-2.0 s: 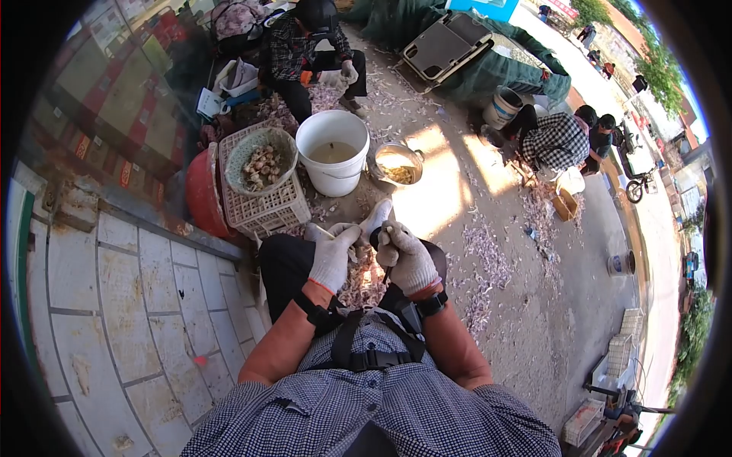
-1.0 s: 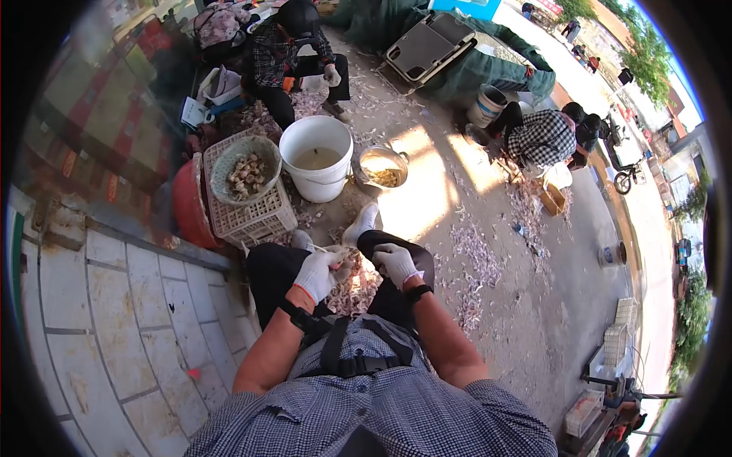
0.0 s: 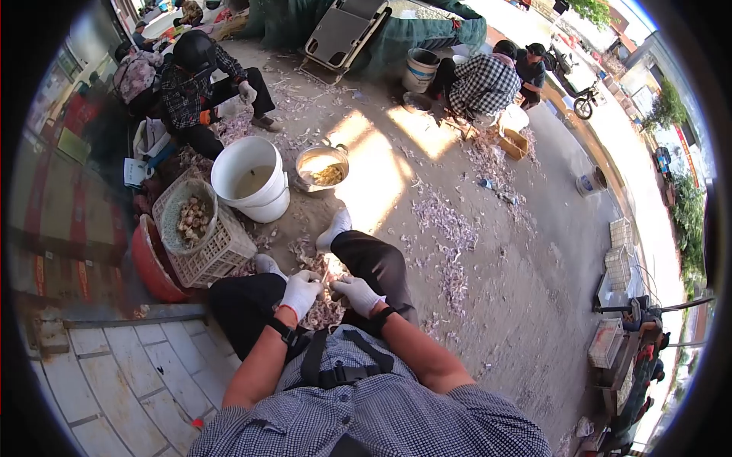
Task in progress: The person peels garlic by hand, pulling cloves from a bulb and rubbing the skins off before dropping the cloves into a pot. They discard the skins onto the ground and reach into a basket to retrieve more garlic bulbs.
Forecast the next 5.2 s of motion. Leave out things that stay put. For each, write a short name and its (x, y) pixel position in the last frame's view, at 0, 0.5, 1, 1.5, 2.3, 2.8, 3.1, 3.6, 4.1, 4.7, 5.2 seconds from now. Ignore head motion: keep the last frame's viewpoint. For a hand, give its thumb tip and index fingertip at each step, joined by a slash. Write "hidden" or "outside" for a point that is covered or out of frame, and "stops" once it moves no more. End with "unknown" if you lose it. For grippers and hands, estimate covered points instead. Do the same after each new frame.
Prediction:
garlic bulb: (324, 282) (340, 264) (340, 257) (302, 260) (271, 258) (297, 261) (307, 256) (277, 256) (262, 273) (255, 259) (272, 267)
left hand: (320, 284)/(319, 277) (338, 270)/(340, 262) (331, 265)/(328, 259) (299, 259)/(303, 262) (269, 262)/(272, 260) (292, 269)/(296, 268) (290, 256)/(298, 248) (275, 267)/(273, 250) (242, 255)/(261, 256) (255, 262)/(257, 247) (268, 273)/(269, 261)
right hand: (332, 284)/(332, 290) (344, 264)/(340, 271) (342, 269)/(338, 269) (301, 264)/(304, 266) (274, 266)/(277, 259) (300, 269)/(301, 268) (316, 250)/(314, 254) (288, 252)/(285, 253) (285, 256)/(282, 260) (306, 280)/(308, 274) (285, 270)/(288, 262)

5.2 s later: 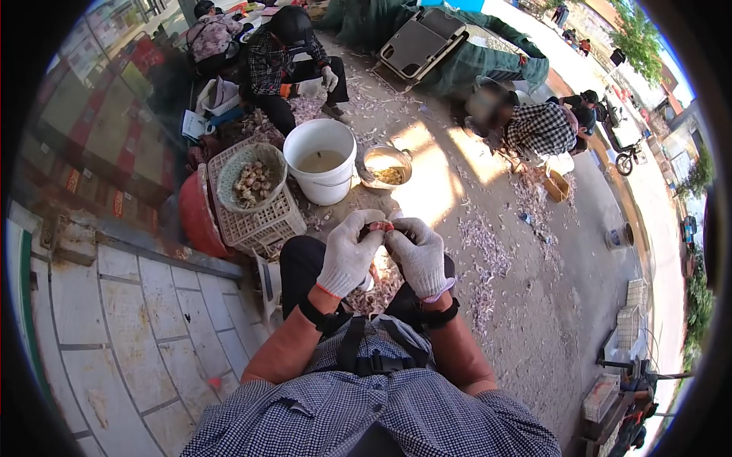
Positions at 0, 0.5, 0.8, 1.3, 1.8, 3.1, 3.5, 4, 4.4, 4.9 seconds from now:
garlic bulb: (380, 227) (381, 230) (388, 233) (383, 244) (389, 239) (375, 249) (377, 249) (366, 232) (377, 237) (377, 240)
left hand: (380, 230)/(383, 220) (375, 228)/(379, 217) (381, 235)/(383, 227) (377, 239)/(381, 239) (382, 241)/(385, 233) (372, 238)/(375, 234) (374, 237)/(378, 232) (361, 227)/(366, 224) (371, 234)/(376, 228) (372, 238)/(376, 234)
right hand: (390, 233)/(390, 228) (401, 227)/(394, 228) (396, 230)/(389, 231) (389, 245)/(385, 241) (394, 237)/(389, 234) (399, 246)/(399, 238) (396, 288)/(401, 286) (386, 242)/(381, 236) (384, 247)/(380, 244) (384, 252)/(379, 247)

